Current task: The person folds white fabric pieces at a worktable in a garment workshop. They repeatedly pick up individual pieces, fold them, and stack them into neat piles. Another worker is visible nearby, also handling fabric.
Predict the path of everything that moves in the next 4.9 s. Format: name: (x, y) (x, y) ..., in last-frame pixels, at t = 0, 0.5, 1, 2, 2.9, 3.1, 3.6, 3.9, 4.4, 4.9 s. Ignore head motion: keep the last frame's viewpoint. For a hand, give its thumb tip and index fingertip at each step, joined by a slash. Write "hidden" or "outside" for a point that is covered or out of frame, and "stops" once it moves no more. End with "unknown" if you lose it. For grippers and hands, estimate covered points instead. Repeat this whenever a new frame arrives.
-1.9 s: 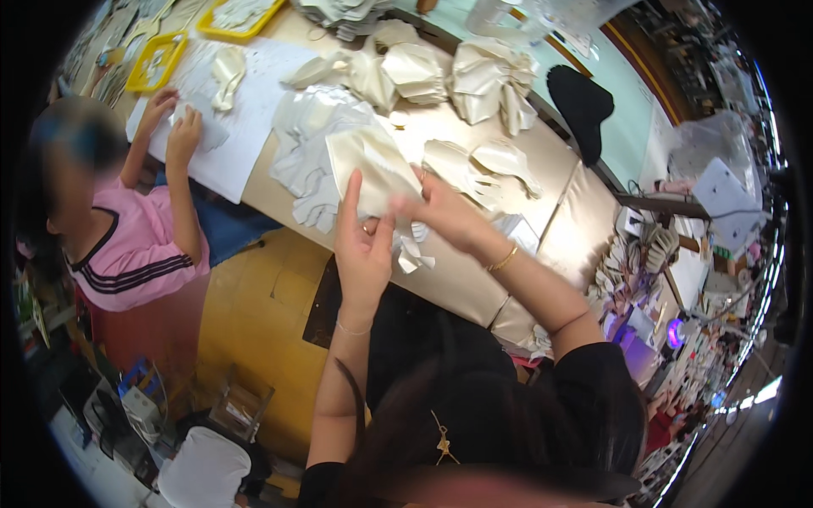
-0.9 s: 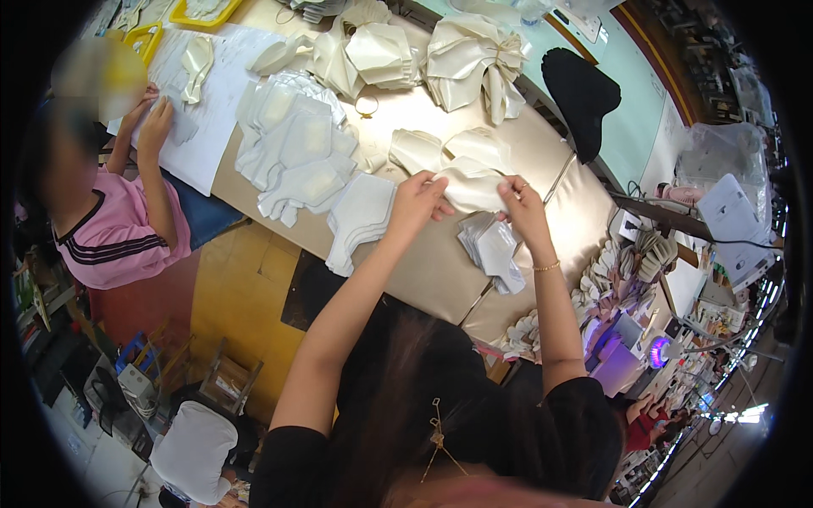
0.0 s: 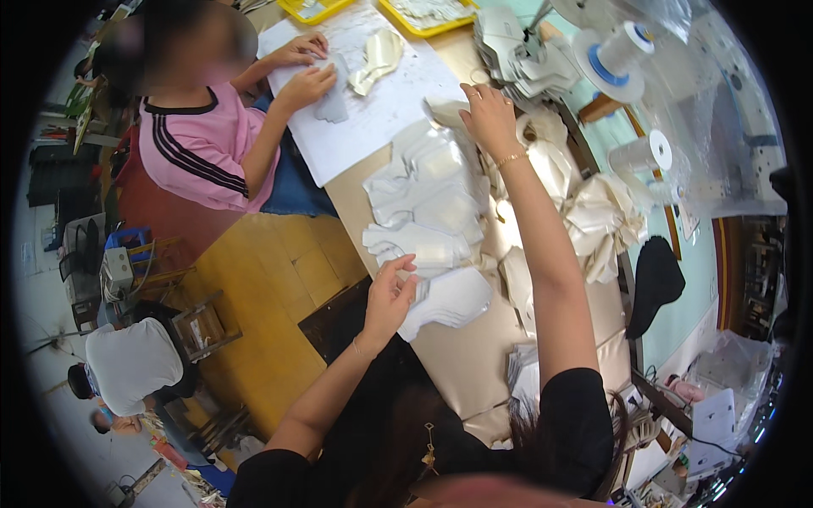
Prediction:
cream satin fabric piece: (448, 113) (442, 133) (576, 239) (401, 307) (449, 325) (454, 321) (461, 319) (469, 330) (540, 380) (449, 344)
cream satin fabric piece: hidden hidden (380, 307) (410, 334) (442, 367) (446, 363) (441, 354) (444, 369) (443, 341) (440, 359)
left hand: (414, 277)/(413, 257) (401, 205)/(401, 192) (345, 286)/(350, 284) (395, 329)/(404, 301) (428, 350)/(408, 311) (436, 360)/(402, 288) (421, 341)/(410, 288) (432, 372)/(432, 309) (419, 342)/(417, 319) (417, 337)/(428, 335)
right hand: (465, 112)/(467, 94) (455, 141)/(462, 156) (563, 250)/(575, 252) (442, 334)/(428, 313) (468, 330)/(452, 343) (464, 325)/(459, 327) (456, 333)/(485, 290) (479, 331)/(474, 316) (548, 343)/(545, 330) (466, 337)/(476, 332)

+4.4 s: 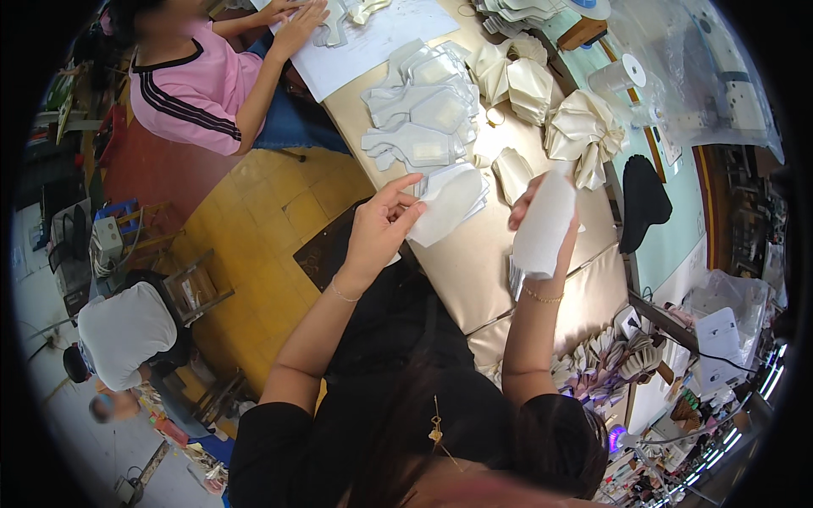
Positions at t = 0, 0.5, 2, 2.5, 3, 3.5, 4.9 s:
cream satin fabric piece: (546, 225) (451, 205) (554, 211) hidden hidden hidden hidden
cream satin fabric piece: (445, 207) (444, 222) (550, 215) hidden hidden hidden hidden
small pile of cream satin pieces: (560, 205) (560, 205) (560, 205) (557, 205) (578, 222) stops
stack of white fabric cutouts: hidden hidden (424, 145) (424, 145) (424, 145) (424, 149) (429, 121)
left hand: (421, 209)/(418, 187) (419, 196)/(430, 199) (543, 205)/(546, 204) (537, 201)/(549, 189) (550, 217)/(567, 200) (405, 156)/(396, 127) (416, 130)/(417, 118)
right hand: (547, 188)/(541, 178) (467, 195)/(476, 194) (565, 215)/(563, 210) (549, 207)/(566, 200) (580, 227)/(592, 222) (483, 162)/(486, 149) (464, 98)/(473, 80)

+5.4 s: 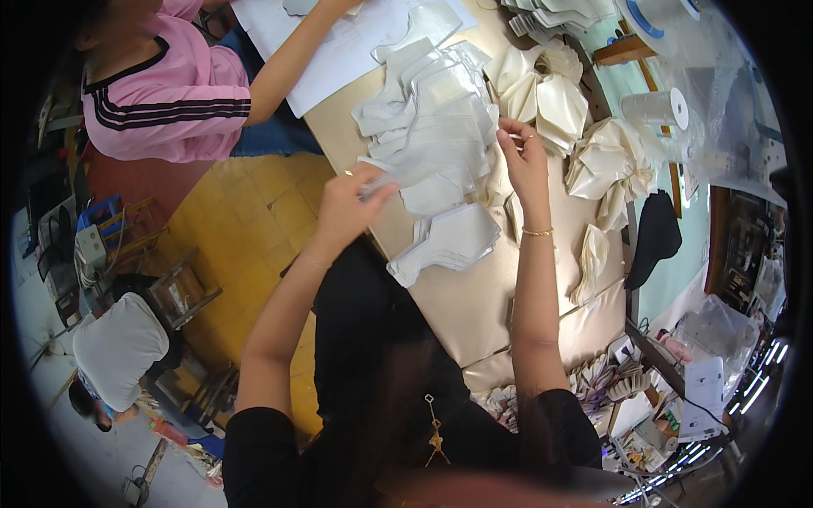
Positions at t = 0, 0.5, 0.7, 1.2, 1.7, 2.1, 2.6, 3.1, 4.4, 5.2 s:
stack of white fabric cutouts: (429, 160) (411, 256) (419, 298) (450, 241) hidden hidden hidden hidden hidden hidden
stack of white fabric cutouts: hidden (421, 180) (421, 180) (421, 180) (421, 178) (425, 181) (421, 196) (423, 194) (443, 310) (454, 314)
left hand: (386, 191)/(385, 174) (403, 266)/(416, 263) (415, 291)/(422, 295) (439, 273)/(420, 213) (431, 271)/(420, 219) (414, 201)/(412, 153) (407, 203)/(401, 171) (394, 210)/(400, 187) (411, 331)/(435, 336) (418, 331)/(436, 339)
right hand: (499, 130)/(502, 120) (433, 253)/(441, 199) (439, 297)/(448, 268) (476, 234)/(498, 209) (438, 188)/(463, 154) (436, 201)/(452, 163) (440, 206)/(444, 187) (443, 200)/(449, 162) (493, 300)/(505, 235) (495, 324)/(528, 231)

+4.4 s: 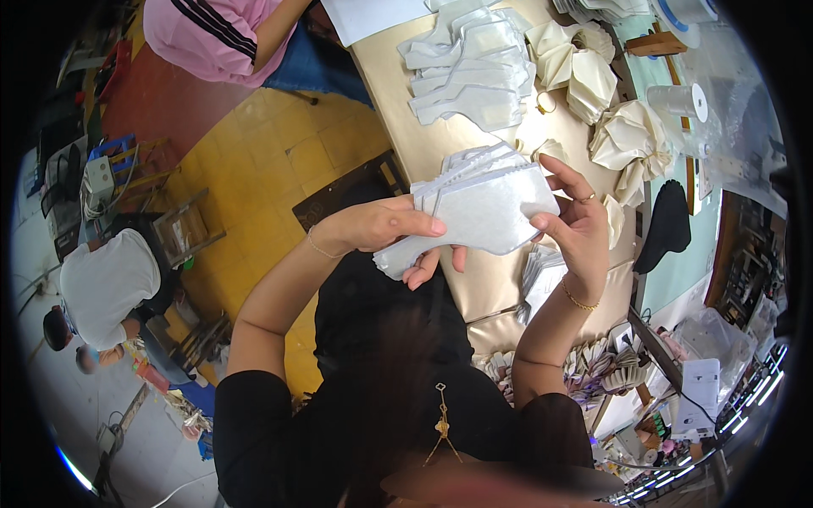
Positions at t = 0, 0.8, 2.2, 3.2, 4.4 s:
stack of white fabric cutouts: (480, 210) (492, 212) (503, 243) (480, 264) (474, 185)
left hand: (445, 228)/(463, 248) (454, 225)/(466, 248) (457, 244)/(475, 268) (471, 276)/(469, 292) (447, 192)/(440, 171)
right hand: (525, 217)/(540, 159) (528, 237)/(562, 158) (539, 294)/(648, 205) (501, 266)/(507, 245) (509, 245)/(509, 235)

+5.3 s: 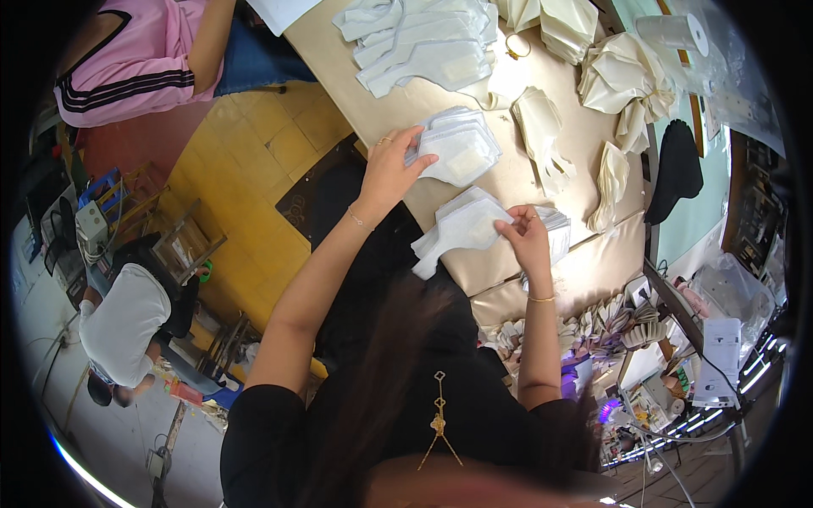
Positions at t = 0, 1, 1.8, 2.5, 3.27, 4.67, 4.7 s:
white fabric cutout: hidden (468, 185) (447, 151) (447, 151) (447, 151) hidden hidden
stack of white fabric cutouts: (432, 66) (432, 66) (432, 66) (434, 58) (421, 69) (416, 178) (426, 180)
left hand: (432, 159)/(418, 130) (433, 149)/(430, 127) (409, 124)/(393, 94) (419, 76)/(386, 38) (418, 90)/(393, 48) (395, 183)/(422, 197) (407, 193)/(427, 207)
right hand: (494, 221)/(505, 214) (497, 189)/(512, 174) (469, 65)/(486, 49) (462, 74)/(492, 46) (442, 81)/(453, 68) (445, 152)/(442, 127) (456, 161)/(447, 136)

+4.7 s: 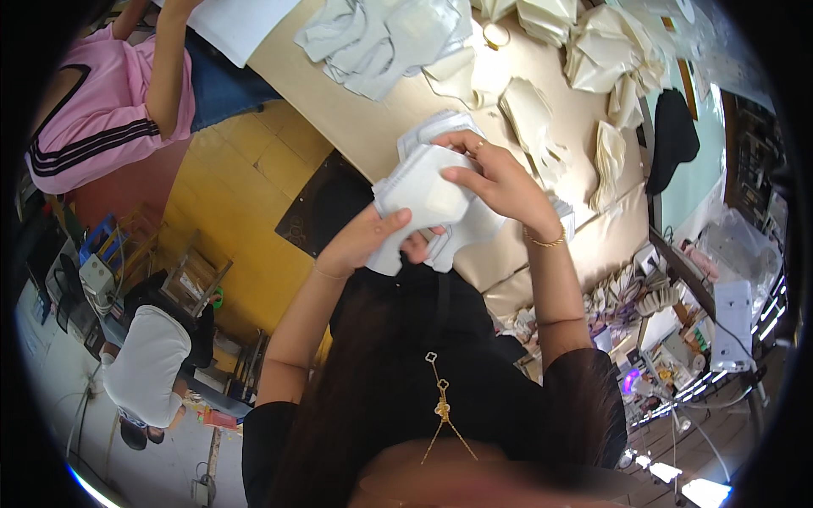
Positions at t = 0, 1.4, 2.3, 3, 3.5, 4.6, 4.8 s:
stack of white fabric cutouts: (423, 197) (437, 154) stops
loose bunch of white fabric cutouts: (387, 32) (413, 26) (388, 4) outside outside outside outside
left hand: (406, 213)/(428, 221) (408, 107)/(364, 56) (388, 63)/outside (354, 37)/outside (358, 43)/outside (341, 23)/outside (328, 7)/outside
right hand: (451, 173)/(438, 146) (459, 21)/(463, 3) (480, 40)/(471, 35) (468, 52)/(464, 43) (462, 25)/(474, 9) (461, 25)/(475, 9) (429, 65)/(453, 32)

